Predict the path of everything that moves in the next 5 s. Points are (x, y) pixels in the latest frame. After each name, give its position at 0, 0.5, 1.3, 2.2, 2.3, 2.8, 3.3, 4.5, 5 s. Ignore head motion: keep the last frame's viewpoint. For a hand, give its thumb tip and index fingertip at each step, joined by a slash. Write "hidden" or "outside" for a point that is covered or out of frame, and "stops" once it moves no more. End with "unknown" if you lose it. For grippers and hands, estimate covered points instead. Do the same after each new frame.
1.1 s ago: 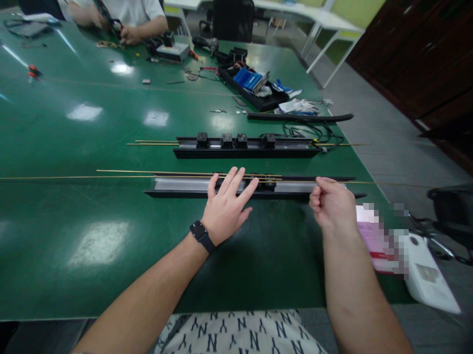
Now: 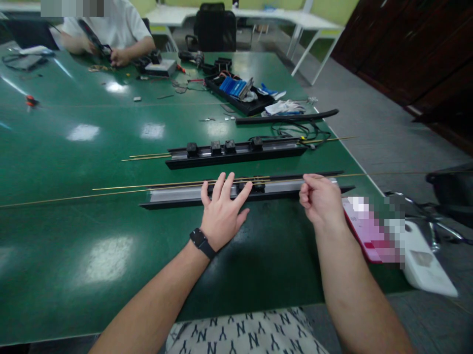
thin brass rod: (329, 176) (332, 175) (335, 175) (355, 176) (355, 175) (307, 147) (259, 159) (260, 165) (268, 161)
right hand: (301, 174)/(309, 176) (304, 174)/(312, 176) (308, 172)/(316, 176) (324, 174)/(331, 172) (318, 172)/(324, 170) (254, 156)/(258, 153) (210, 159)/(211, 156) (244, 159)/(247, 155) (273, 170)/(276, 175)

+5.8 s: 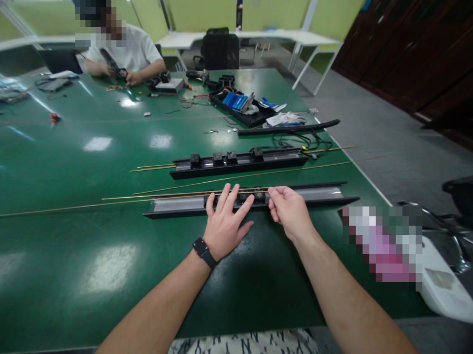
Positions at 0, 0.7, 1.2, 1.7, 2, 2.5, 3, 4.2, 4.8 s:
right hand: (267, 186)/(270, 192) (268, 184)/(271, 192) (264, 186)/(268, 194) (268, 185)/(270, 194) (266, 186)/(267, 194) (266, 187)/(265, 192) (266, 186)/(264, 192) (266, 187)/(265, 191) (257, 199)/(253, 199)

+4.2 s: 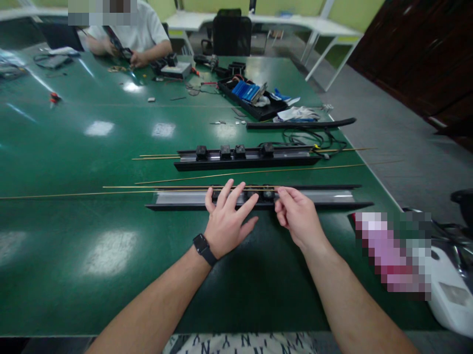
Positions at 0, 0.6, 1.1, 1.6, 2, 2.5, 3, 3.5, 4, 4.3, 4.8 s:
left hand: (256, 217)/(258, 197) (252, 213)/(253, 204) (253, 214)/(254, 204) (252, 213)/(253, 204) (251, 212)/(251, 205) (248, 212)/(250, 206) (247, 211)/(249, 207) (241, 207)/(245, 208) (243, 209)/(246, 207) stops
right hand: (277, 186)/(275, 190) (267, 198)/(262, 198) (259, 203)/(256, 198) (256, 206)/(254, 195) (254, 209)/(254, 196) (250, 214)/(253, 195) (247, 217)/(253, 194) (246, 216)/(252, 193) stops

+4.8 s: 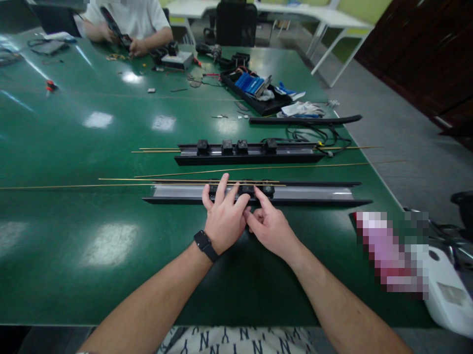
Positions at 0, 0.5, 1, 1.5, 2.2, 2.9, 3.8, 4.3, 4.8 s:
right hand: (246, 212)/(251, 187) (247, 211)/(251, 188) (247, 212)/(249, 188) (249, 207)/(249, 190) (277, 182)/(276, 186) (282, 182)/(282, 187) (285, 184)/(285, 189) (282, 185)/(282, 188) (281, 184)/(278, 186)

